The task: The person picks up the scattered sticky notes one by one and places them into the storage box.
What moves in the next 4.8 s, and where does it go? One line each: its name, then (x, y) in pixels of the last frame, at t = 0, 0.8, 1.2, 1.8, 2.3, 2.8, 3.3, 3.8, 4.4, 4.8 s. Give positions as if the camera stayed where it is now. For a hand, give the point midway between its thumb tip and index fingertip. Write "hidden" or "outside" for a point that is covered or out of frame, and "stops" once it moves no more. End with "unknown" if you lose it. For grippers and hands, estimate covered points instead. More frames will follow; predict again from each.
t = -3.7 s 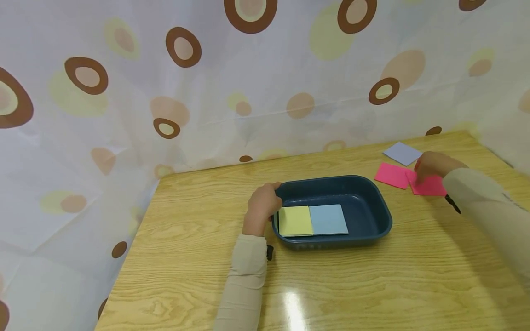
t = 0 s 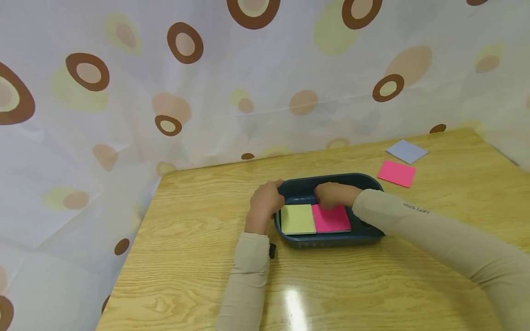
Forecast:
pink sticky note pad: (397, 174) (397, 174) (397, 174) (397, 174) (397, 174) (397, 174) (398, 175) (398, 163) (364, 155) (339, 181)

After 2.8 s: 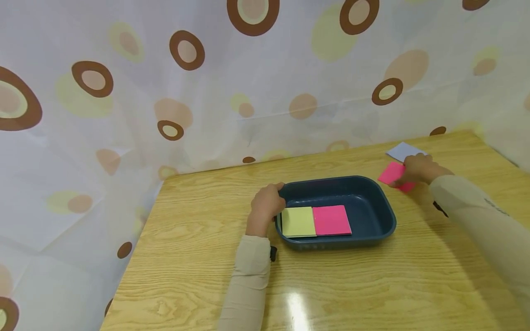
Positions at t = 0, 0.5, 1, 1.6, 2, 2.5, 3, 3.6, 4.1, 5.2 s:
pink sticky note pad: (397, 177) (398, 177) (397, 165) (363, 157) (339, 183) (331, 217) (331, 218) stops

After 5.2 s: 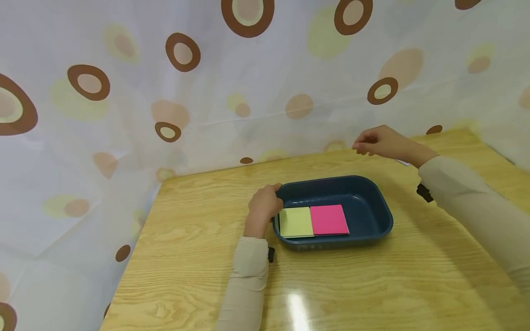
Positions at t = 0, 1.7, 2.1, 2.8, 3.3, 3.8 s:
pale lavender sticky note pad: hidden (406, 155) (407, 152) (338, 159) (327, 211) (328, 217)
right hand: (356, 149) (417, 159) (420, 148) (351, 147) (333, 196) (333, 202)

